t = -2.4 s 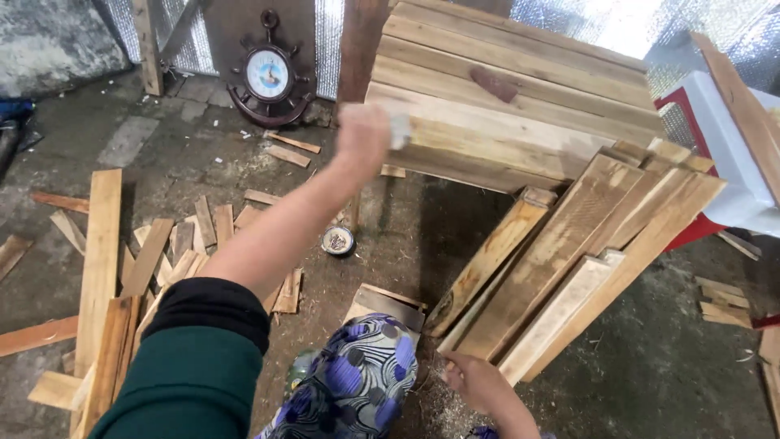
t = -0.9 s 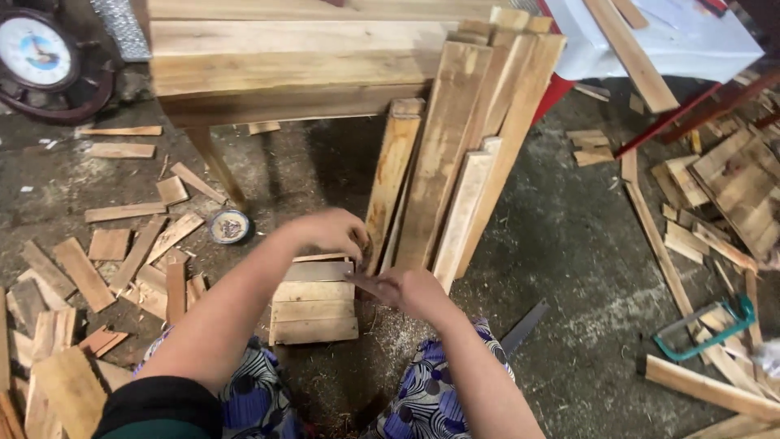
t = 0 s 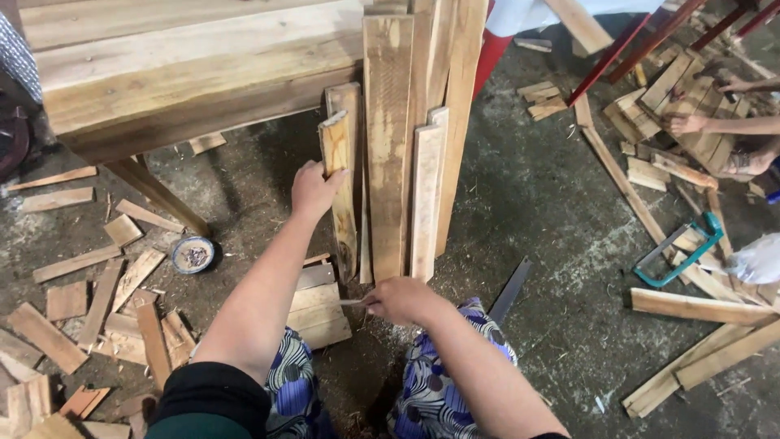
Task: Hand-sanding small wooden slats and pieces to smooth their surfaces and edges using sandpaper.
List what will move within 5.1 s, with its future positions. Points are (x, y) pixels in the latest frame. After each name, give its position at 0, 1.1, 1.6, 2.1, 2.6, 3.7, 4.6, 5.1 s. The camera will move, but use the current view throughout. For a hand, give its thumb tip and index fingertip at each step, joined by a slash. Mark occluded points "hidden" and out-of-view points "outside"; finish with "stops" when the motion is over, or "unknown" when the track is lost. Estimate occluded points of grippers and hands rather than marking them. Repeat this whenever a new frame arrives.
yellowish wooden slat: (340, 195) (251, 257) (201, 256) (206, 253) (227, 254) (261, 259) (277, 262) (274, 260)
reddish sandpaper piece with pale back: (353, 302) (301, 242) (312, 285) (332, 292) (316, 267) (322, 275) (338, 288) (344, 286)
left hand: (347, 171)/(333, 175) (261, 224)/(253, 204) (181, 228)/(177, 209) (175, 224)/(188, 192) (203, 239)/(232, 200) (256, 251)/(283, 216) (281, 253)/(294, 225) (277, 241)/(292, 220)
right hand: (371, 313)/(373, 311) (310, 270)/(304, 240) (308, 302)/(309, 286) (326, 293)/(343, 278) (315, 279)/(311, 271) (324, 283)/(325, 284) (334, 285)/(332, 284) (350, 269)/(351, 270)

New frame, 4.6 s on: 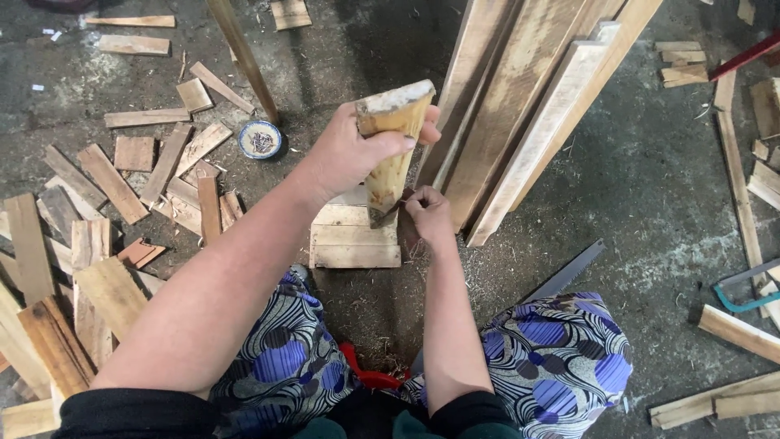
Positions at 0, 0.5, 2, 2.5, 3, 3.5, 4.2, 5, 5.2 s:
yellowish wooden slat: (390, 159) (384, 156) (379, 165) (370, 153) (329, 136) (328, 138) (358, 149) (381, 156) (385, 157)
reddish sandpaper piece with pale back: (411, 213) (426, 211) (412, 230) (398, 241) (505, 306) (451, 266) (407, 193) (406, 202) (401, 201)
left hand: (412, 146)/(432, 115) (407, 130)/(430, 109) (398, 147)/(419, 114) (377, 129)/(401, 99) (321, 68)/(340, 53) (308, 51)/(326, 51) (360, 89)/(378, 88) (405, 107)/(411, 98) (410, 109)/(417, 104)
right hand: (408, 209)/(406, 207) (437, 195)/(440, 196) (403, 208)/(408, 206) (411, 217)/(412, 232) (555, 295)/(549, 310) (442, 251)/(457, 261) (393, 204)/(395, 203) (410, 195)/(415, 196) (403, 193)/(409, 185)

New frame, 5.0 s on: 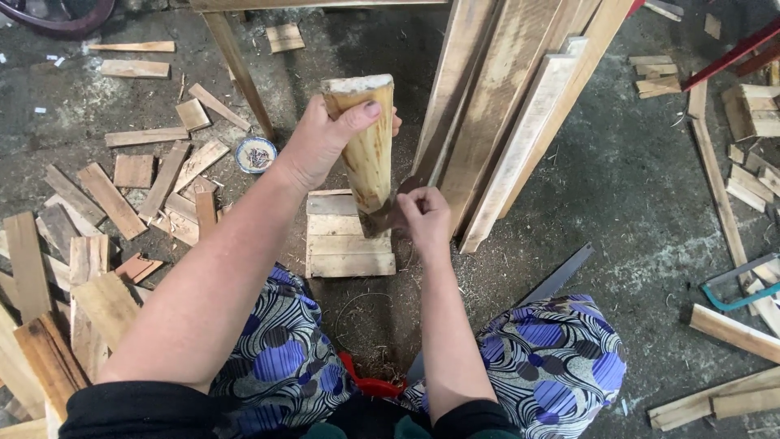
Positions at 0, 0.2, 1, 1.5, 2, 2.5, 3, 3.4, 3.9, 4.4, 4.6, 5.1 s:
yellowish wooden slat: (368, 156) (372, 157) (395, 164) (374, 178) (327, 149) (305, 149) (312, 134) (315, 128) (319, 143) (332, 142) (353, 156) (340, 145)
reddish sandpaper piece with pale back: (396, 207) (391, 206) (405, 204) (404, 161) (384, 216) (369, 223) (347, 159) (363, 161) (380, 218) (375, 178) (389, 217) (387, 198)
left hand: (387, 110)/(394, 104) (392, 111)/(399, 109) (423, 153)/(425, 138) (392, 119)/(367, 132) (311, 61)/(301, 69) (299, 50)/(268, 25) (313, 74)/(302, 50) (277, 43)/(302, 23) (297, 57)/(281, 16) (329, 99)/(324, 42) (350, 118)/(356, 53) (325, 69)/(312, 52)
right hand: (400, 200)/(404, 201) (392, 198)/(398, 191) (420, 192)/(416, 190) (394, 163)/(399, 132) (391, 237)/(388, 220) (370, 235)/(355, 214) (349, 198)/(339, 163) (367, 191)/(356, 148) (376, 233)/(377, 214) (373, 208)/(369, 161) (393, 229)/(386, 224) (391, 214)/(389, 189)

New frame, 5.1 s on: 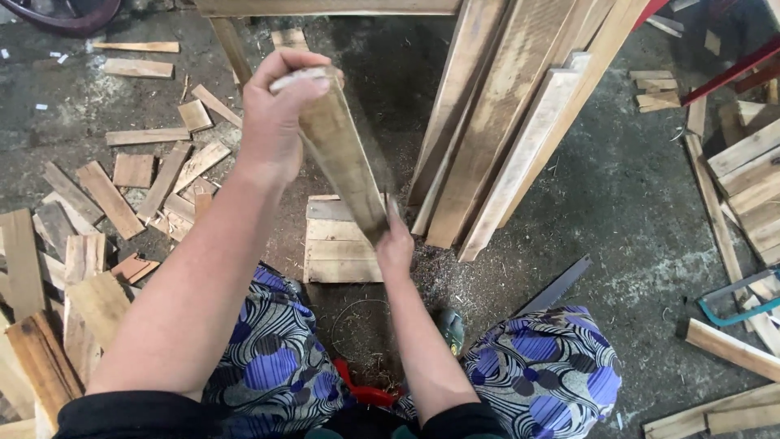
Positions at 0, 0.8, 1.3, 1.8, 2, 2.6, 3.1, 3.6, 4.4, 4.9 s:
yellowish wooden slat: (342, 159) (347, 165) (329, 139) (327, 122) (339, 154) (337, 148) (351, 166) (388, 181) (434, 175) (455, 179)
reddish sandpaper piece with pale back: (388, 207) (396, 240) (371, 194) (351, 146) (385, 235) (375, 171) (381, 166) (423, 126) (422, 99) (411, 205)
left hand: (330, 83)/(318, 67) (334, 91)/(345, 73) (289, 57)/(317, 42) (322, 71)/(334, 53) (307, 58)/(314, 53) (324, 79)/(307, 72) (347, 122)/(344, 50) (427, 114)/(392, 95) (427, 113)/(429, 62) (422, 221)/(405, 183)
right hand: (391, 224)/(390, 199) (401, 250)/(399, 232) (370, 220)/(367, 189) (359, 200)/(345, 164) (382, 238)/(384, 230) (387, 204)/(378, 174) (392, 196)/(382, 164) (427, 154)/(423, 76) (459, 116)/(464, 101) (499, 103)/(481, 78)

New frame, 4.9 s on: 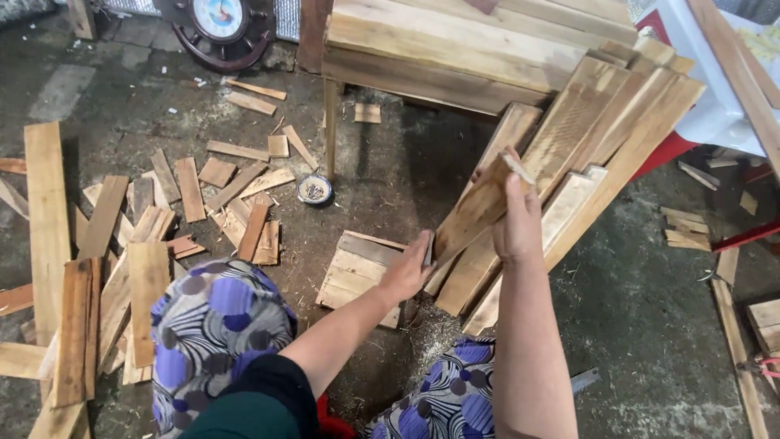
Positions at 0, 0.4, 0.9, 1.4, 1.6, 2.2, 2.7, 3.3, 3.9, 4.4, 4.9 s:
yellowish wooden slat: (468, 222) (474, 202) (467, 207) (472, 216) (484, 215) (454, 235) (465, 231) (452, 231) (449, 234) (450, 232) (462, 232)
reddish sandpaper piece with pale back: (429, 250) (443, 195) (450, 193) (435, 230) (459, 223) (487, 221) (450, 231) (411, 249) (394, 259) (407, 253) (448, 236)
left hand: (435, 267)/(429, 231) (443, 215)/(452, 188) (454, 214)/(463, 183) (431, 239)/(442, 221) (460, 233)/(475, 206) (481, 247)/(502, 221) (454, 250)/(462, 220) (415, 251)/(420, 244) (396, 259)/(400, 268) (407, 259)/(413, 245) (444, 251)/(456, 226)
right hand: (513, 171)/(504, 153) (536, 175)/(526, 179) (523, 182)/(507, 169) (540, 189)/(537, 166) (543, 193)/(548, 168) (531, 204)/(535, 155) (532, 200)/(532, 159) (514, 206)/(508, 161) (509, 203)/(503, 161) (512, 201)/(510, 162) (518, 203)/(514, 166)

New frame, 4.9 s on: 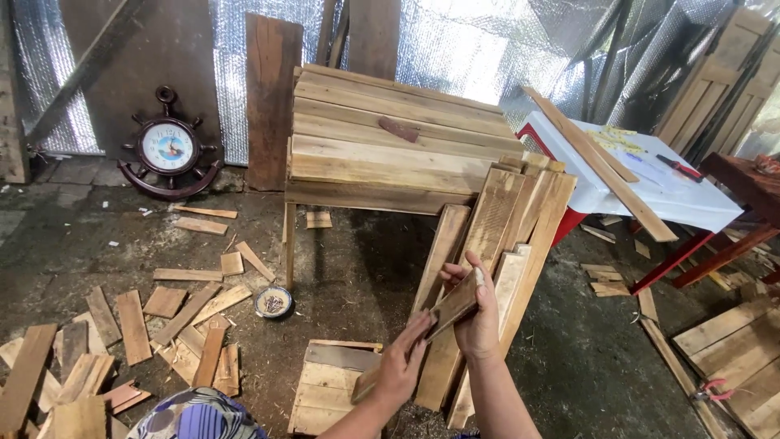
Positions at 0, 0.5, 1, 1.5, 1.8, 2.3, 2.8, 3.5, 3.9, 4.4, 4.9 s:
reddish sandpaper piece with pale back: (424, 324) (423, 320) (377, 352) (374, 359) (413, 321) (377, 349) (369, 359) (369, 358) (428, 317) (421, 316) (383, 345)
left hand: (423, 340)/(428, 314) (422, 333)/(430, 307) (380, 358)/(385, 356) (376, 362)/(381, 379) (417, 323)/(422, 317) (380, 349)/(389, 363) (377, 362)/(372, 369) (378, 361)/(373, 368) (429, 327)/(435, 310) (428, 329)/(431, 328) (393, 347)/(390, 356)
right hand: (480, 287)/(467, 255) (475, 288)/(462, 257) (481, 283)/(469, 256) (485, 281)/(474, 256) (474, 284)/(463, 255) (478, 282)/(468, 254) (488, 277)/(480, 252) stops

